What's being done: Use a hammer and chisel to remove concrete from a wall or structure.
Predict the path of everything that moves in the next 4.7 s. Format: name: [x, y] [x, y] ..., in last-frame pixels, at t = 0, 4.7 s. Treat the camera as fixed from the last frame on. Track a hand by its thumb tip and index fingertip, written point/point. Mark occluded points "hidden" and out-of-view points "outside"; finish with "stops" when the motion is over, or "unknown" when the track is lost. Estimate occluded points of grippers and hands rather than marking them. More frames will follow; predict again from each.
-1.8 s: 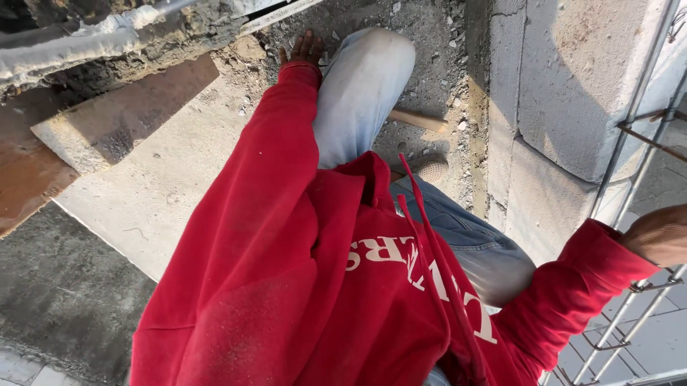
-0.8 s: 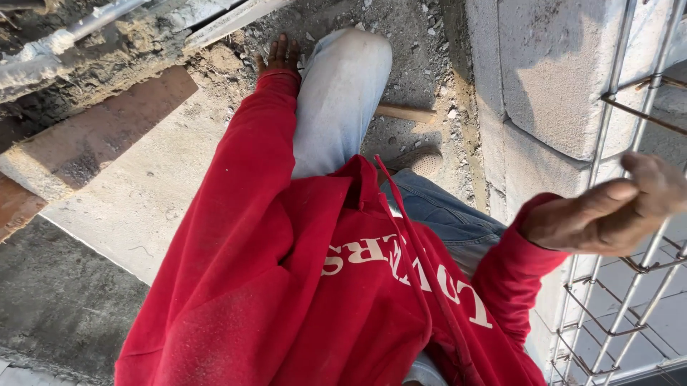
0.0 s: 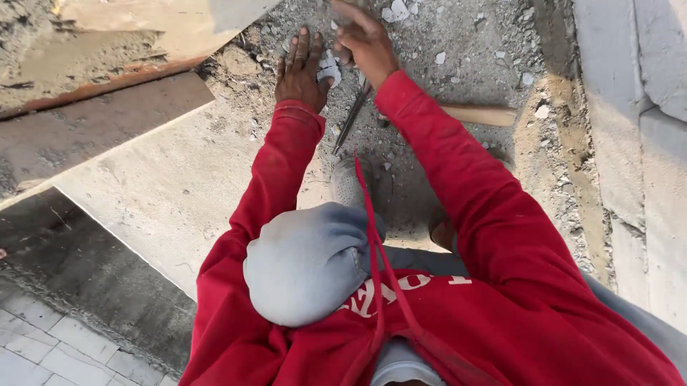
ball-peen hammer with wooden handle: [467, 114] [413, 61]
dark steel chisel: [353, 116] outside
left hand: [328, 79]/[315, 35] outside
right hand: [342, 31]/[335, 8] [374, 80]/[377, 90]

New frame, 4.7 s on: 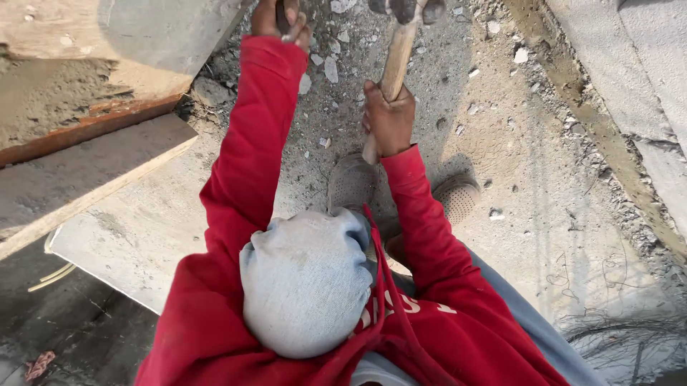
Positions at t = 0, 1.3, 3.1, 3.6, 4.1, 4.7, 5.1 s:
ball-peen hammer with wooden handle: [397, 59] [466, 109] [432, 55] [358, 51] [379, 42] [443, 20] [435, 49]
dark steel chisel: [282, 15] outside outside outside outside [377, 1] outside
left hand: [287, 2]/[292, 0] outside outside unknown
right hand: [364, 87]/[370, 97] [415, 93]/[409, 97] [393, 71]/[397, 84] [339, 74]/[346, 89] [358, 76]/[364, 85] [390, 50]/[398, 59] [377, 68]/[385, 73]

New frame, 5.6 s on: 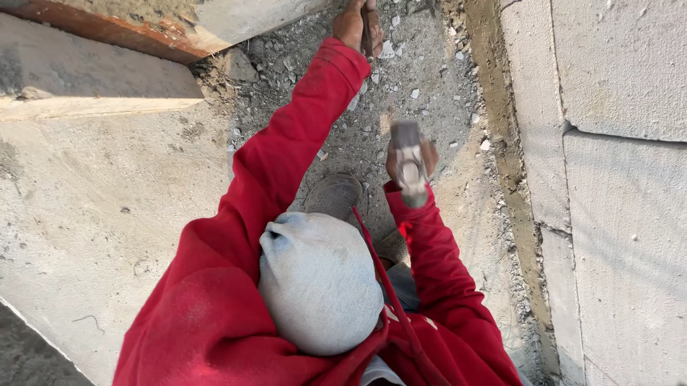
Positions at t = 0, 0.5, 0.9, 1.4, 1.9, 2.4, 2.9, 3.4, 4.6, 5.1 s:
ball-peen hammer with wooden handle: [409, 163] [390, 164] [355, 134] [377, 168] [396, 94] [435, 115] [421, 110] [420, 97] [458, 59] [452, 44]
dark steel chisel: [366, 26] [341, 37] [326, 46] [334, 32] [358, 17] [358, 7] [366, 1] [368, 34] hidden outside
left hand: outside/[365, 12] outside/[351, 16] outside/[339, 16] outside/[342, 8] outside/[363, 10] outside outside [352, 11]/[372, 15] unknown
right hand: [392, 137]/[399, 137] [375, 149]/[390, 148] [374, 137]/[379, 123] [362, 136]/[376, 137] [390, 106]/[393, 113] [399, 114]/[402, 125] [383, 110]/[387, 127] [391, 112]/[395, 122] [427, 92]/[421, 89] [417, 82]/[420, 80]

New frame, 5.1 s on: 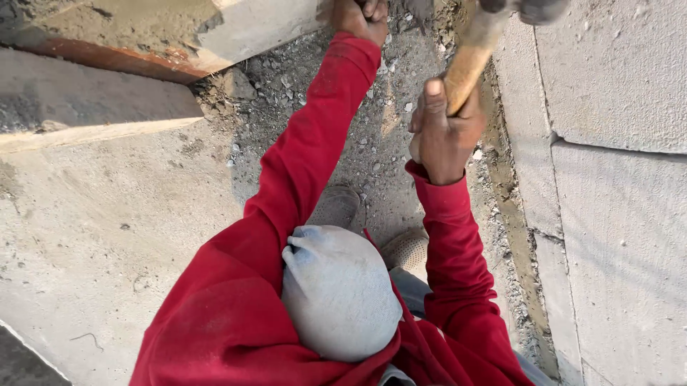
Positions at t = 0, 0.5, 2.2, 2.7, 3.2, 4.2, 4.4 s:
ball-peen hammer with wooden handle: [470, 62] [452, 50] [428, 73] [432, 101] [454, 87] [425, 76] [411, 75]
dark steel chisel: [364, 6] [361, 7] [322, 18] hidden hidden hidden hidden
left hand: outside outside [338, 13]/outside unknown
right hand: [436, 92]/[435, 92] [422, 76]/[424, 81] [395, 90]/[395, 100] [409, 115]/[404, 128] [436, 97]/[431, 96] [394, 91]/[397, 99] [399, 77]/[401, 98]

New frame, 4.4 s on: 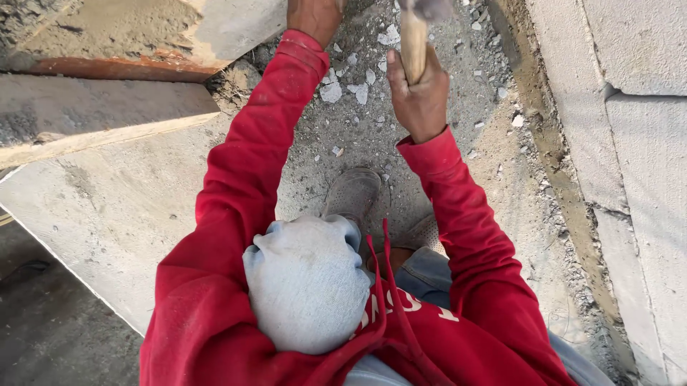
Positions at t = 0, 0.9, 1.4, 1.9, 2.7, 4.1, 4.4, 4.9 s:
ball-peen hammer with wooden handle: [413, 45] [449, 70] [405, 41] [440, 63] [482, 119] [450, 104] [449, 155] [418, 113]
dark steel chisel: hidden hidden hidden hidden [379, 31] [387, 36] [398, 40] [386, 34]
right hand: [398, 51]/[409, 72] [425, 84]/[432, 86] [389, 60]/[405, 63] [421, 79]/[421, 77] [434, 121]/[431, 120] [415, 112]/[410, 129] [403, 133]/[398, 143] [391, 123]/[389, 136]

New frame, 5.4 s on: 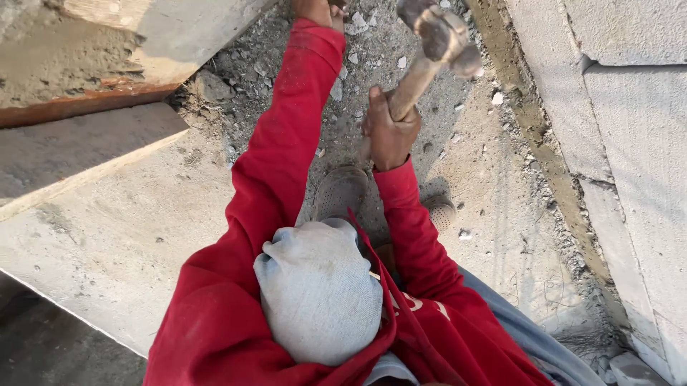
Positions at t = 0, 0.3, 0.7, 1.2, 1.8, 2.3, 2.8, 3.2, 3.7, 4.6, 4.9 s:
ball-peen hammer with wooden handle: [411, 86] [382, 64] [444, 72] [414, 32] [509, 119] [571, 136] [422, 45] [431, 64] [431, 67] [436, 99] [459, 150]
dark steel chisel: [335, 9] [323, 8] outside outside outside outside [331, 12] [337, 46] [300, 26] [345, 1] outside
right hand: [372, 101]/[375, 117] [359, 87]/[364, 99] [396, 88]/[396, 99] [366, 64]/[370, 72] [405, 56]/[408, 67] [435, 60]/[434, 77] [385, 75]/[389, 89] [400, 86]/[404, 97] [401, 90]/[403, 102] [396, 105]/[397, 116] [407, 119]/[412, 116]

